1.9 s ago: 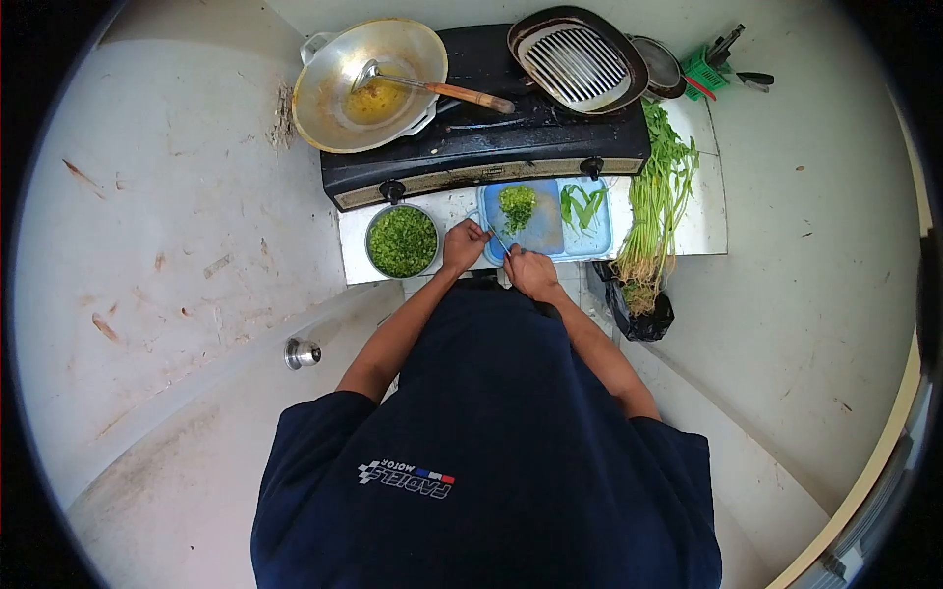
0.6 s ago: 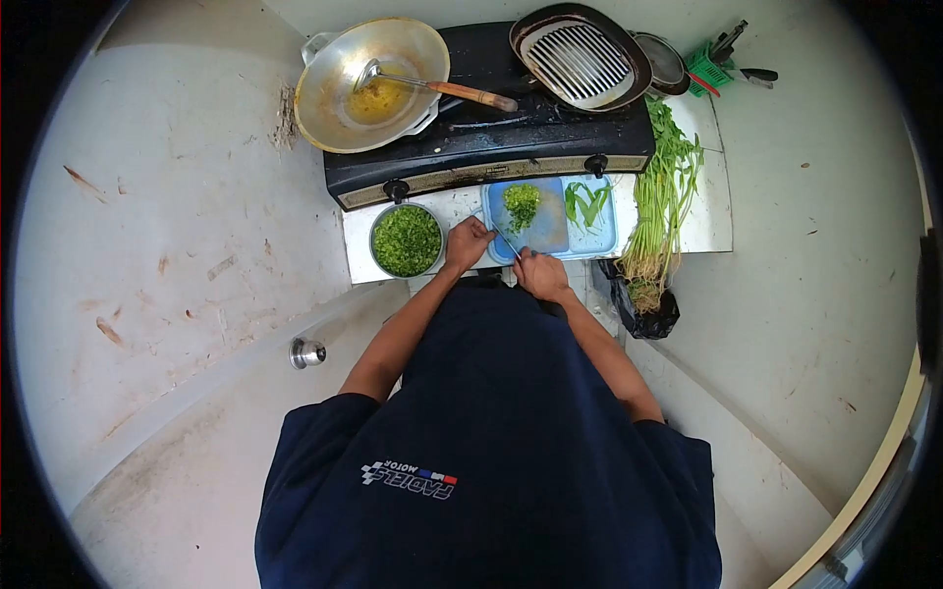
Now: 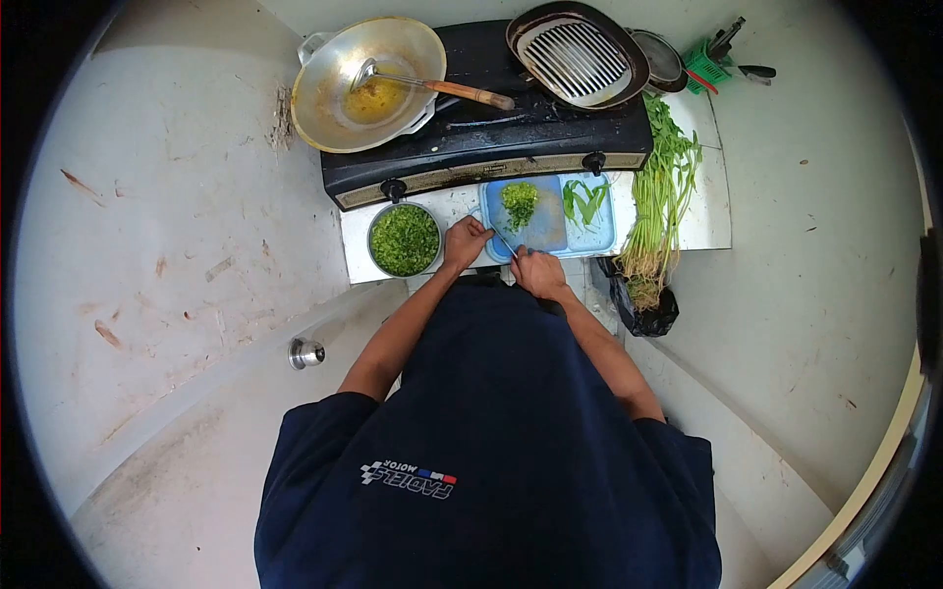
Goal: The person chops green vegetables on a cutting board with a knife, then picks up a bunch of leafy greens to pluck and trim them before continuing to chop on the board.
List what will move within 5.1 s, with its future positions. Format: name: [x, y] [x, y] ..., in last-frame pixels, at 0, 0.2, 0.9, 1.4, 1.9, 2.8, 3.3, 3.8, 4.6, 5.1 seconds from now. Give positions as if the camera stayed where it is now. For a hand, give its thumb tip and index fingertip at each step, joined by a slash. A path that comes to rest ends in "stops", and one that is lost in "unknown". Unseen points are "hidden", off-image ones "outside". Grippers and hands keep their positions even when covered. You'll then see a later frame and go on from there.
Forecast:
red-handled kitchen knife: [510, 249] [508, 247] [526, 230] [527, 230] [529, 226] [529, 213] [529, 228] [532, 228] [534, 225] [541, 213]
left hand: [493, 233]/[482, 233] [492, 232]/[482, 233] [506, 226]/[507, 205] [514, 228]/[518, 204] [512, 230]/[518, 203] [503, 241]/[514, 206] [502, 240]/[513, 207] [500, 232]/[506, 194] [484, 221]/[483, 191] [489, 217]/[499, 193]
right hand: [512, 261]/[524, 258] [510, 258]/[522, 256] [526, 244]/[541, 244] [530, 244]/[545, 241] [535, 244]/[551, 239] [536, 232]/[537, 248] [539, 249]/[549, 242] [543, 252]/[555, 244] [552, 239]/[558, 227] [553, 224]/[561, 214]

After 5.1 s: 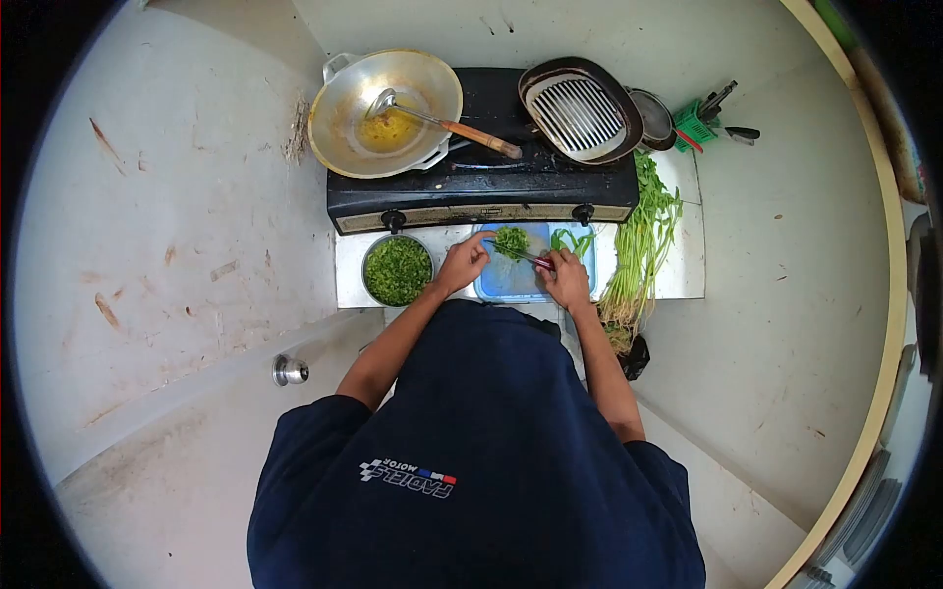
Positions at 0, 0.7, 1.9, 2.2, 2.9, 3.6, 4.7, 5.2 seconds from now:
red-handled kitchen knife: [530, 258] [528, 264] [592, 288] [612, 288] [625, 280] [623, 281] [632, 282] [631, 280]
left hand: [482, 257]/[493, 235] [492, 264]/[496, 247] [535, 259]/[539, 250] [573, 264]/[581, 258] [576, 255]/[585, 250] [571, 258]/[577, 253] [585, 266]/[587, 267] [591, 247]/[591, 241]
right hand: [541, 268]/[549, 259] [543, 280]/[549, 269] [595, 308]/[600, 305] [613, 300]/[615, 299] [629, 300]/[629, 300] stops

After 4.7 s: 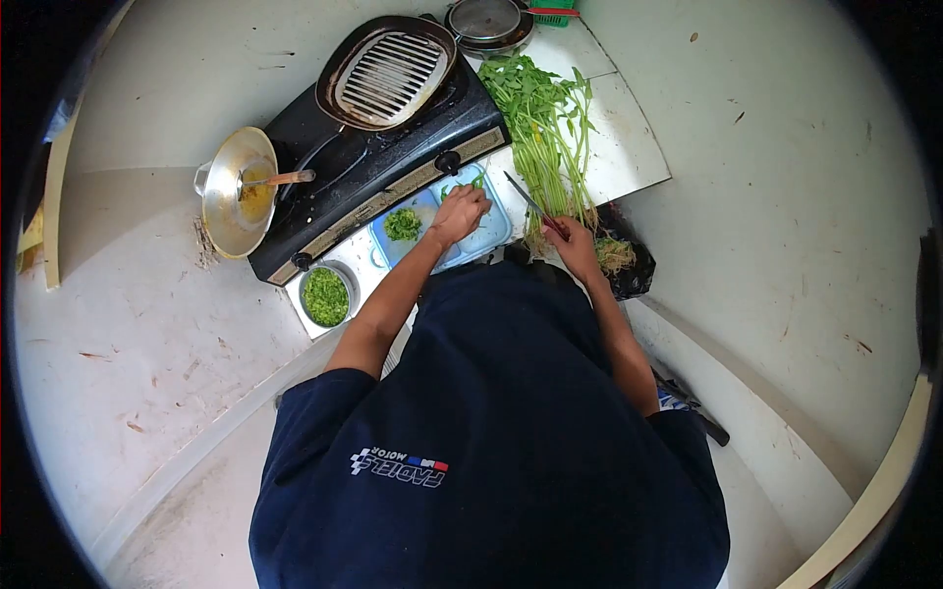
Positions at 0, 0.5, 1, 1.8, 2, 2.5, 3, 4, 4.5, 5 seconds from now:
red-handled kitchen knife: [536, 206] [536, 203] [518, 197] [435, 176] [427, 182] [390, 209] [379, 236] [424, 254] stops
narrow green leaf: [477, 186] [468, 196] [456, 208] [448, 223] [444, 237] [394, 269] [375, 292] [392, 258] [395, 258] hidden
left hand: [479, 212]/[485, 211] [471, 192]/[470, 185] [448, 185]/[448, 180] [447, 215]/[438, 196] [440, 226]/[436, 210] [396, 254]/[399, 252] [380, 281]/[383, 278] [394, 258]/[394, 254] stops
right hand: [544, 229]/[549, 227] [545, 228]/[550, 224] [530, 219]/[537, 217] [445, 205]/[448, 197] [440, 215]/[445, 210] [397, 241]/[401, 233] [380, 266]/[385, 254] [435, 267]/[447, 260] stops

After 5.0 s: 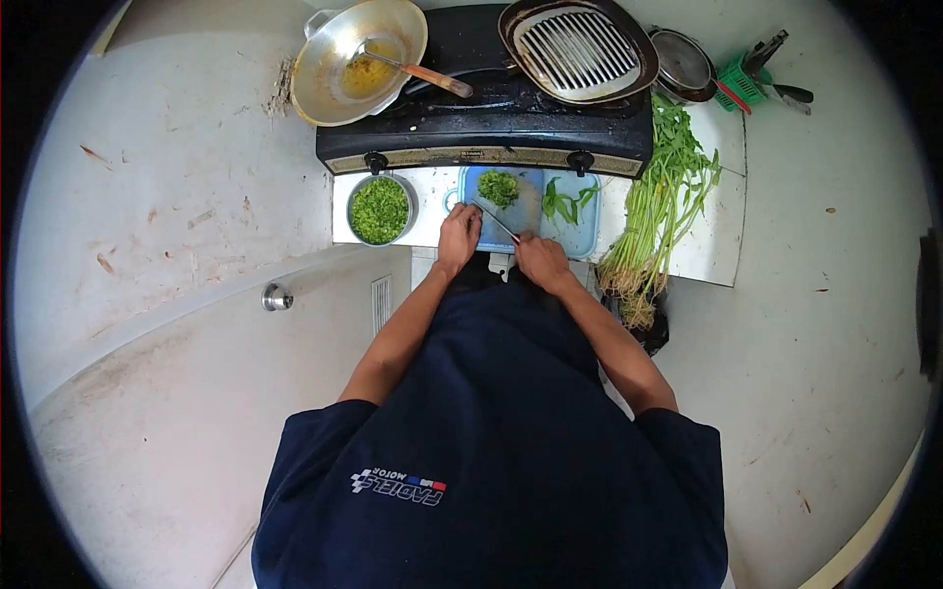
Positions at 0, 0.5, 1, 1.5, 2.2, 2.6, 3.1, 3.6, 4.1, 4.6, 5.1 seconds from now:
right hand: [516, 244]/[529, 246] [517, 242]/[529, 244] [503, 239]/[516, 239] [508, 244]/[523, 246] [504, 244]/[516, 246] stops

